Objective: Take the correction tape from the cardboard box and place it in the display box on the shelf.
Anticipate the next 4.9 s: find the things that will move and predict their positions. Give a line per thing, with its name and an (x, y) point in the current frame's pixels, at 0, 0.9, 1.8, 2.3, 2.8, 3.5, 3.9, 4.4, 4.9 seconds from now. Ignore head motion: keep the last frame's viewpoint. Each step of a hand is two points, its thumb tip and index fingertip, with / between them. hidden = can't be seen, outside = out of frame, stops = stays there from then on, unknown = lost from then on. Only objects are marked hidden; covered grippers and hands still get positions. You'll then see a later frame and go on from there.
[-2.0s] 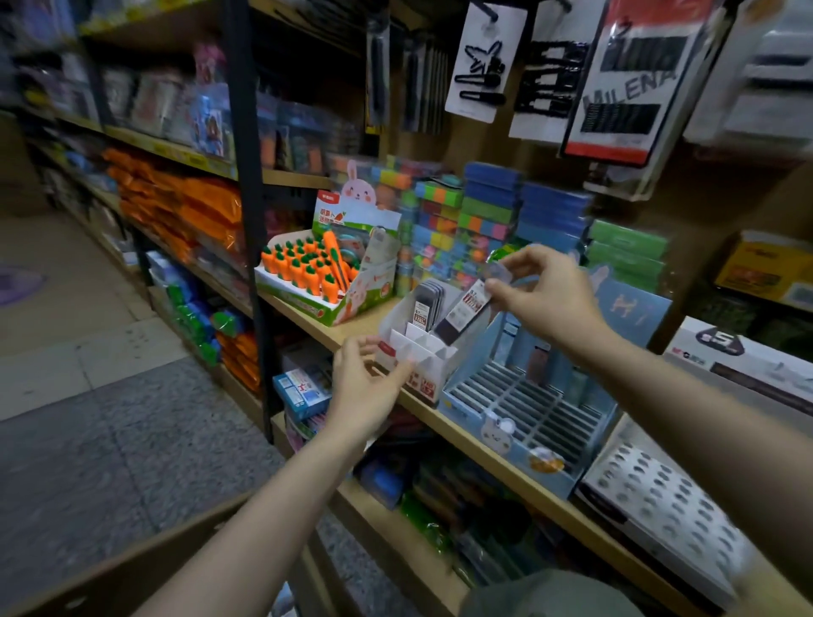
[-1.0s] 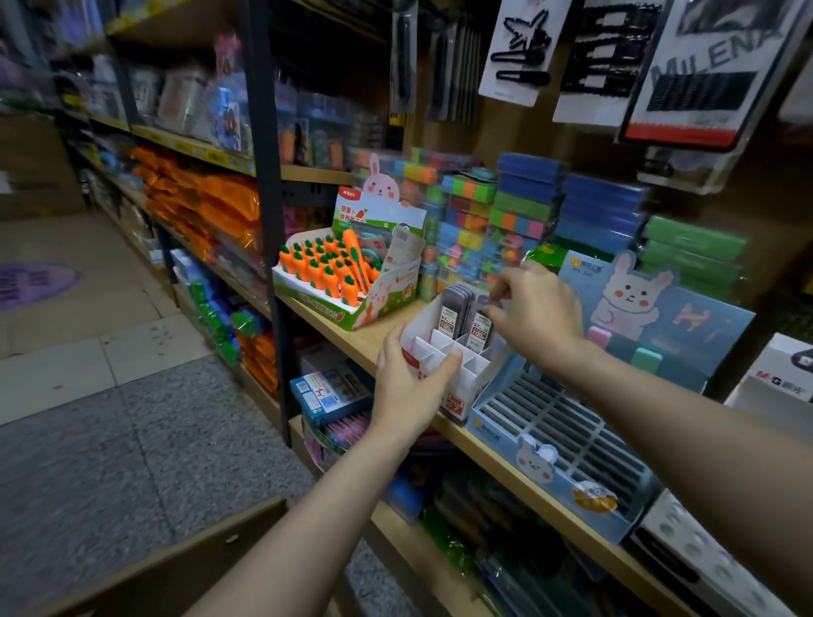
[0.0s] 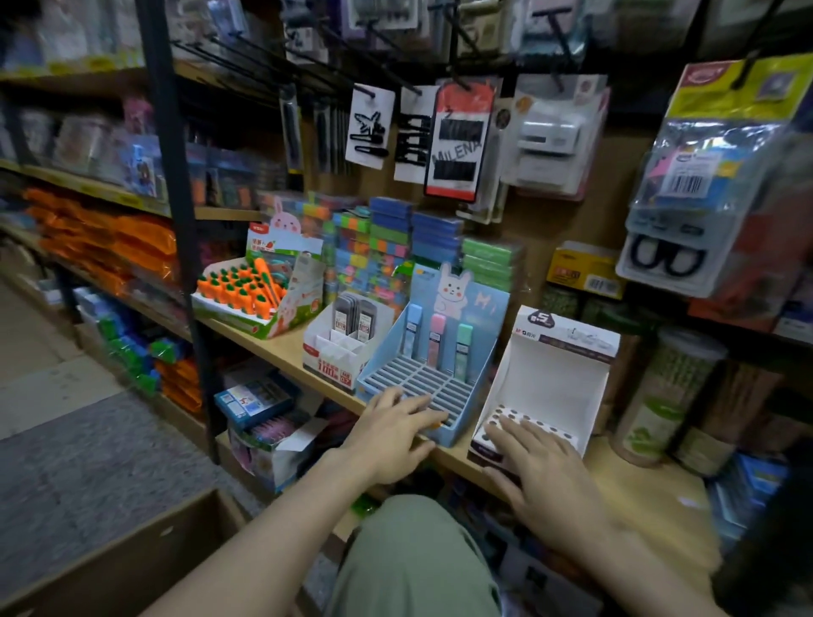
clear dark case with white label: hidden outside outside outside outside (161, 556) (280, 401) (374, 347) (410, 378)
slim mint green case: hidden outside outside outside outside (215, 526) (323, 383) (463, 327) (474, 355)
left hand: (435, 436)/(447, 405) outside outside outside outside (180, 550)/(177, 540) (310, 413)/(300, 393) (388, 365)/(384, 341) (416, 382)/(415, 370)
right hand: (483, 463)/(481, 420) outside outside outside outside/(173, 613) (199, 526)/(192, 485) (312, 383)/(315, 336) (454, 317)/(466, 292) (471, 338)/(475, 320)

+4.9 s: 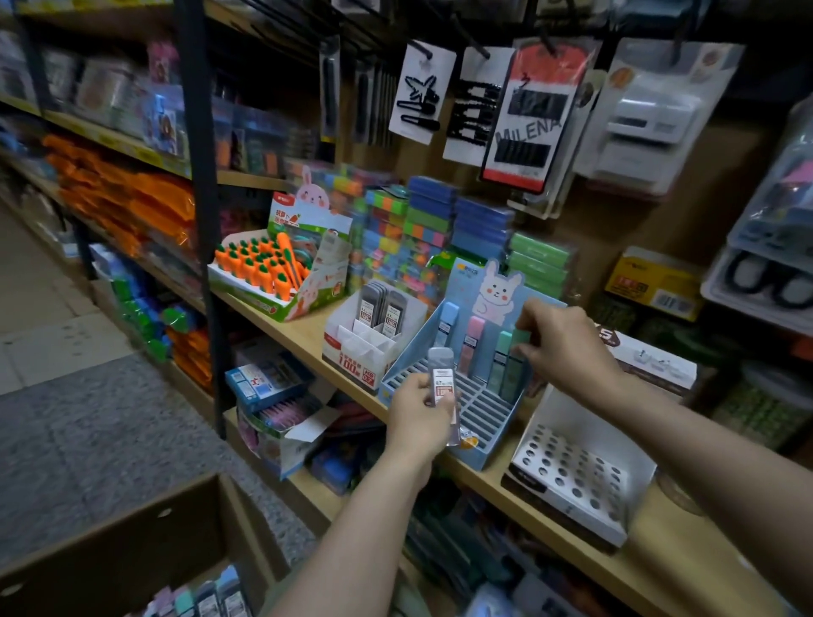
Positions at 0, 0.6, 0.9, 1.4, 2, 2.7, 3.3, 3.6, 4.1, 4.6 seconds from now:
clear dark case with white label: (443, 389) (457, 385) (457, 387) (431, 339) (390, 306) hidden hidden hidden hidden hidden
left hand: (449, 394)/(449, 380) (451, 384)/(460, 374) (451, 385)/(461, 375) (400, 342)/(391, 334) (372, 335)/(328, 313) (332, 352)/(327, 337) outside outside outside outside
right hand: (515, 349)/(522, 329) (523, 343)/(527, 343) (527, 348)/(528, 352) (443, 308)/(449, 297) (393, 281)/(400, 277) (374, 304)/(370, 293) outside outside outside outside/(174, 593)

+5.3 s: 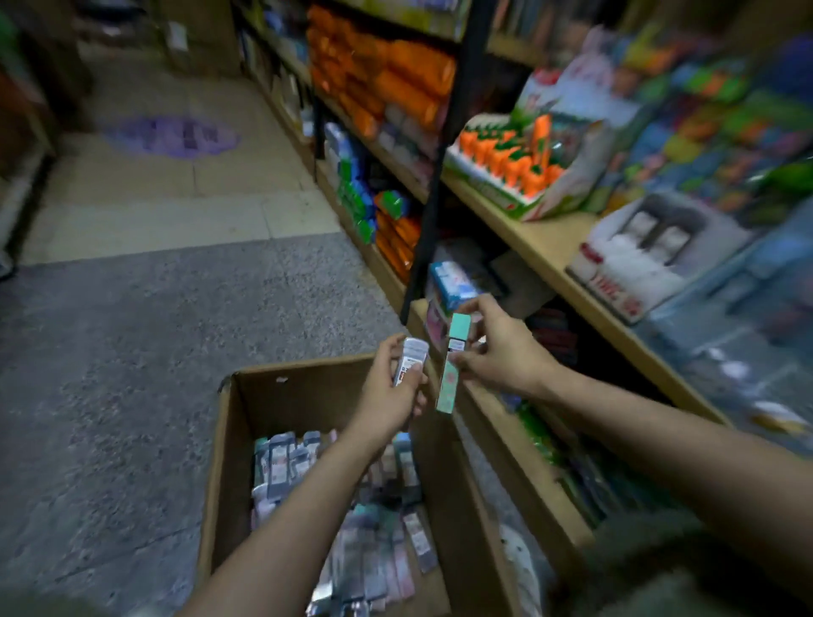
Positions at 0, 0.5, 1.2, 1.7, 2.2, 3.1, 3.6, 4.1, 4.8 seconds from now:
clear dark case with white label: (409, 366) (659, 303) (745, 331) (762, 339) (770, 333) (677, 233) (662, 242) stops
slim mint green case: (452, 363) outside outside outside hidden hidden outside stops
left hand: (417, 364)/(413, 335) (678, 307)/(671, 249) (756, 335)/(762, 276) (770, 349)/(782, 288) (783, 329)/(787, 304) (658, 258)/(598, 228) (646, 249)/(593, 222) (363, 407)/(364, 404) (331, 463)/(317, 450)
right hand: (450, 355)/(458, 318) outside outside outside (786, 305)/(788, 279) (687, 208)/(700, 200) (703, 209)/(710, 185) (423, 397)/(417, 398) (365, 468)/(370, 441)

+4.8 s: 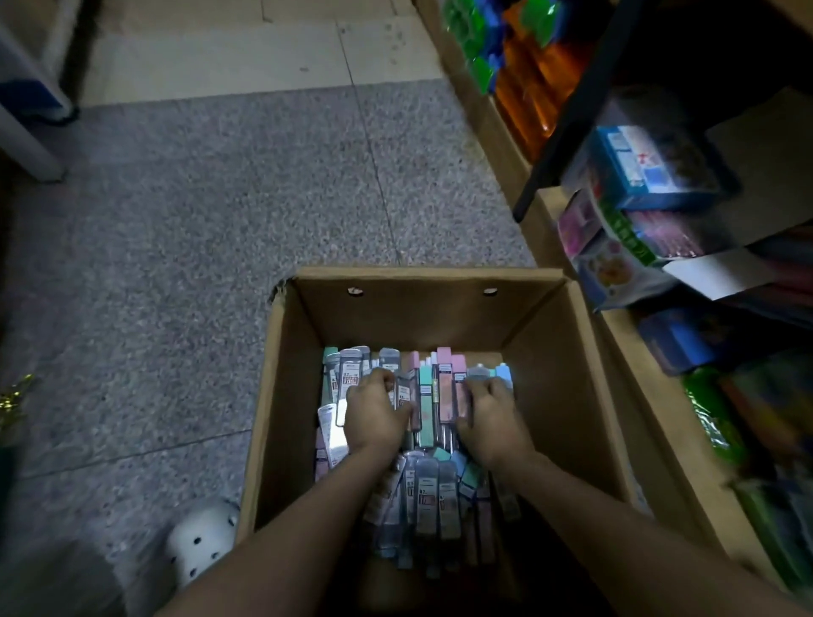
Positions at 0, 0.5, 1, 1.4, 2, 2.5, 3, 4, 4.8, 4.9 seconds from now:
clear dark case with white label: (404, 394) (390, 379) (390, 400) (525, 374) hidden hidden outside outside hidden hidden
slim pink case: (446, 384) (446, 384) (423, 389) (686, 447) hidden hidden hidden hidden hidden hidden
left hand: (412, 400)/(395, 379) (387, 382)/(384, 371) (382, 387)/(379, 381) (546, 407)/(536, 324) unknown
right hand: (453, 414)/(463, 378) (415, 382)/(429, 361) (427, 379)/(435, 378) (638, 372)/(652, 313) unknown

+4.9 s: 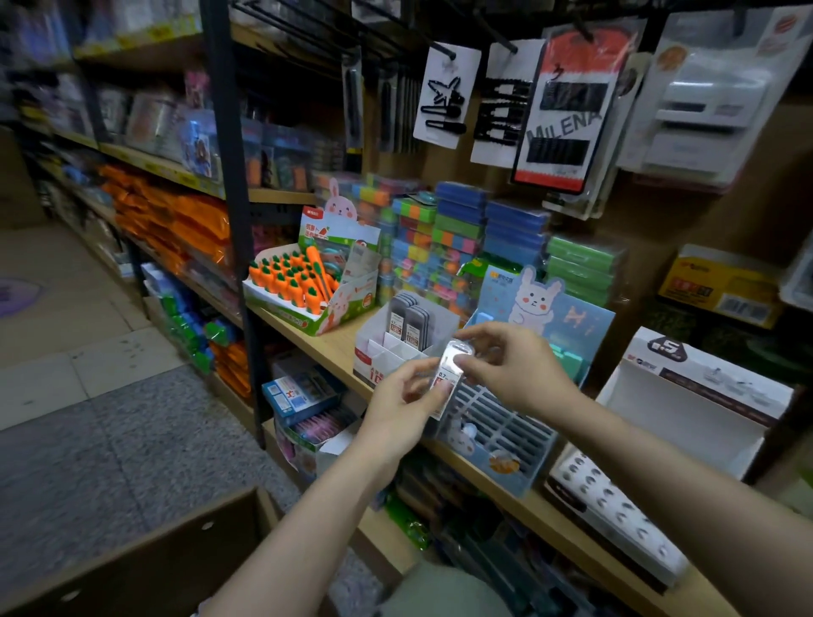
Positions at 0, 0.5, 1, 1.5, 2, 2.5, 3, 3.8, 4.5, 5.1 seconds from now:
clear dark case with white label: (448, 377) (426, 308) (417, 331) stops
clear dark case with white label: hidden hidden hidden hidden hidden outside outside outside outside (326, 468)
slim mint green case: hidden hidden hidden hidden hidden outside outside outside outside (349, 434)
left hand: (448, 380)/(448, 360) (399, 340)/(360, 317) (400, 343)/(366, 319) (387, 342)/(361, 325) outside outside outside outside outside/(163, 601) (341, 461)/(333, 408)
right hand: (453, 353)/(453, 333) (437, 281)/(437, 269) (417, 315)/(421, 304) (419, 328)/(414, 301) (236, 611)/(232, 612) outside outside outside outside/(204, 588) (354, 414)/(357, 374)

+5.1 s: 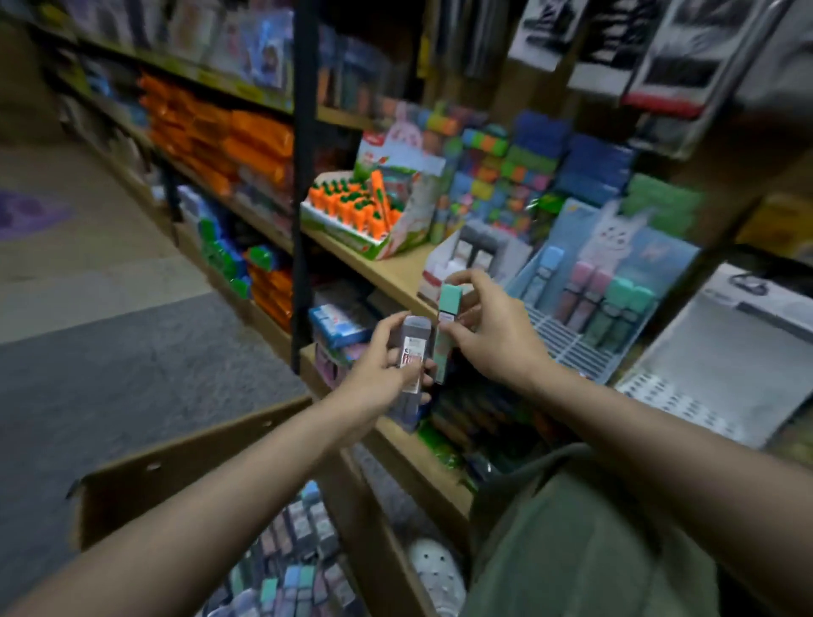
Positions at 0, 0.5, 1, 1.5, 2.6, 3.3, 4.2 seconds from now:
clear dark case with white label: (412, 365) (448, 339) (490, 352) (477, 356) (487, 323) (514, 250) (508, 267)
slim mint green case: (445, 332) (596, 272) (622, 311) (618, 319) (622, 283) stops
left hand: (419, 365)/(412, 317) (457, 342)/(449, 287) (492, 358)/(497, 329) (480, 363)/(486, 337) (484, 330)/(494, 310) (500, 303)/(440, 246) (489, 304)/(435, 251)
right hand: (439, 321)/(445, 284) (589, 263)/(612, 232) (636, 306)/(646, 277) (634, 310)/(647, 292) (497, 296)/(496, 281) (522, 225)/(532, 222) (512, 246)/(518, 245)

